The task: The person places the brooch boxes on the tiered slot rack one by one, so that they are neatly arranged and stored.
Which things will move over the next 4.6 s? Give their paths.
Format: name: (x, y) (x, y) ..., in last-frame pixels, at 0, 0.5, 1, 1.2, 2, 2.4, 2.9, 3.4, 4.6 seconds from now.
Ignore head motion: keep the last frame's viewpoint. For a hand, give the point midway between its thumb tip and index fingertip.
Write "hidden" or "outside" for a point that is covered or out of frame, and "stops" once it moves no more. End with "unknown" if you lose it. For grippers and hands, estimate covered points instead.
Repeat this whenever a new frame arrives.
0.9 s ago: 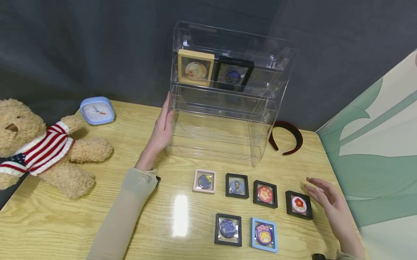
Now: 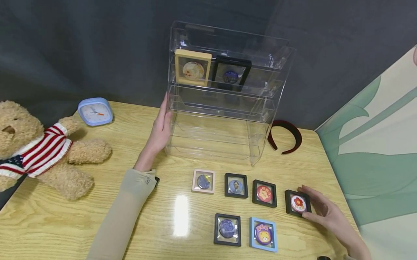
black brooch box with red flower on white badge: (298, 204) (298, 204) (299, 204) (299, 201) (303, 193) (302, 189) (298, 181) (289, 163) (265, 131)
right hand: (306, 199) (309, 204) (310, 205) (310, 203) (314, 195) (313, 191) (311, 181) (304, 162) (281, 127)

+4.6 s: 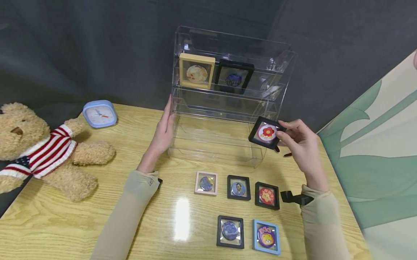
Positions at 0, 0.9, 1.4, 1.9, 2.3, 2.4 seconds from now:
black brooch box with red flower on white badge: (267, 133) (242, 117) (230, 104) (217, 96) (209, 94) (208, 93)
right hand: (283, 129) (259, 114) (245, 100) (231, 93) (222, 91) (220, 90)

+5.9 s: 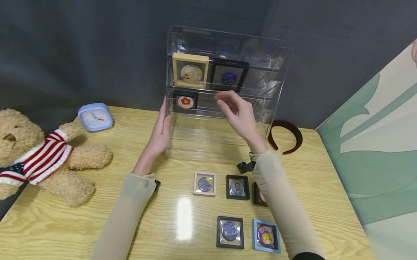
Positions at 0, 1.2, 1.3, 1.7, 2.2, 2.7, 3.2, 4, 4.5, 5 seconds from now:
black brooch box with red and gold badge: (259, 195) (259, 195) (259, 195) (259, 195) (259, 195) (259, 195) (259, 195) (267, 197) (268, 196) (271, 192)
right hand: (222, 98) (258, 115) (260, 116) (270, 127) (283, 145) (287, 172) (282, 180) (275, 192) (276, 195) (278, 191)

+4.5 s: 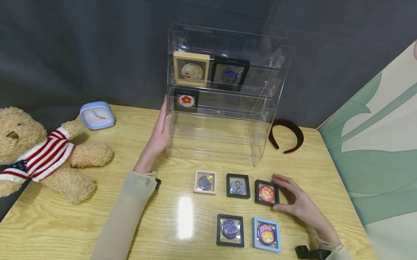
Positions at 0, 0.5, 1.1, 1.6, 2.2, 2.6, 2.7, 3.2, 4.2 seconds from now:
black brooch box with red and gold badge: (267, 193) (269, 188) (272, 183) (274, 179) (275, 166) (273, 158) (273, 157) (270, 147) (257, 136)
right hand: (276, 194) (279, 190) (282, 184) (287, 178) (290, 163) (289, 154) (289, 152) (286, 142) (275, 130)

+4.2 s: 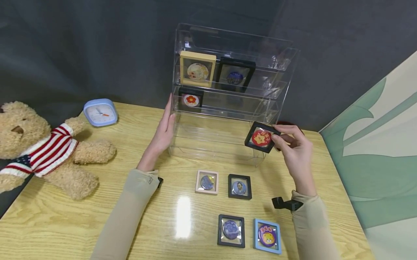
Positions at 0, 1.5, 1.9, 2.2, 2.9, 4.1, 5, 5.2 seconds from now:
black brooch box with red and gold badge: (262, 137) (240, 116) (235, 110) (229, 104) (222, 98) (217, 104) stops
right hand: (279, 132) (258, 111) (251, 105) (244, 100) (235, 93) (228, 100) (246, 95) (252, 98)

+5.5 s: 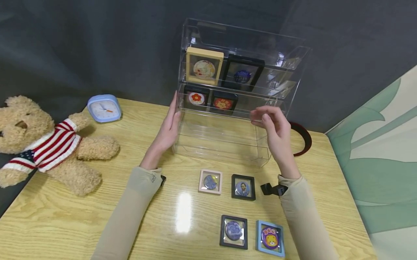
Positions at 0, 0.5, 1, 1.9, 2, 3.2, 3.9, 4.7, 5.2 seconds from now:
black brooch box with blue portrait badge: (243, 187) (243, 187) (243, 187) (243, 187) (243, 187) (250, 182) (252, 180) (261, 169) (270, 151)
right hand: (265, 111) (266, 145) (269, 162) (257, 186) (256, 187) (258, 182) (262, 178) (275, 166) (287, 147)

